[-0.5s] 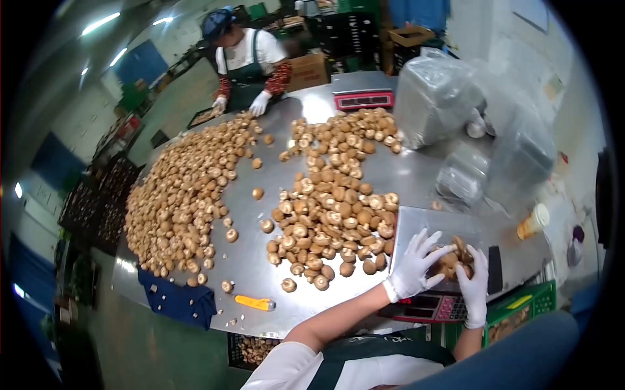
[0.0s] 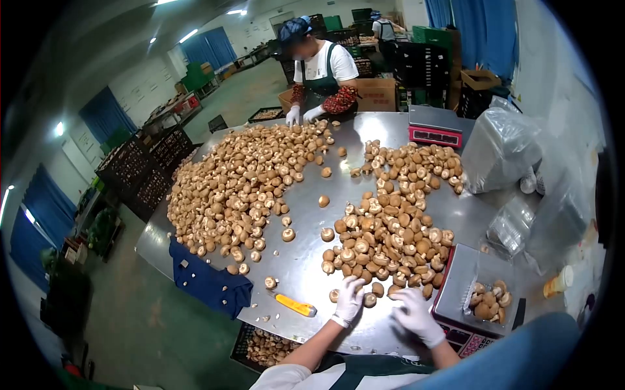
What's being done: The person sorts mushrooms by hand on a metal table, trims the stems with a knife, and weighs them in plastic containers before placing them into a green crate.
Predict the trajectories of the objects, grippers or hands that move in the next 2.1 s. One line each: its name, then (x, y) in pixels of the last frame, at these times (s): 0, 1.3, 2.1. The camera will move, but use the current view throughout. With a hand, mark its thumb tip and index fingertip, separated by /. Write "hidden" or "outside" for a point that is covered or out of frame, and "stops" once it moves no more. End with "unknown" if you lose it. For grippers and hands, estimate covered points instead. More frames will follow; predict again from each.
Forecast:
left hand: (363, 289)/(362, 280) (483, 295)/(499, 274) (466, 309)/(465, 292)
right hand: (395, 311)/(394, 298) (489, 313)/(512, 289) (521, 268)/(520, 260)

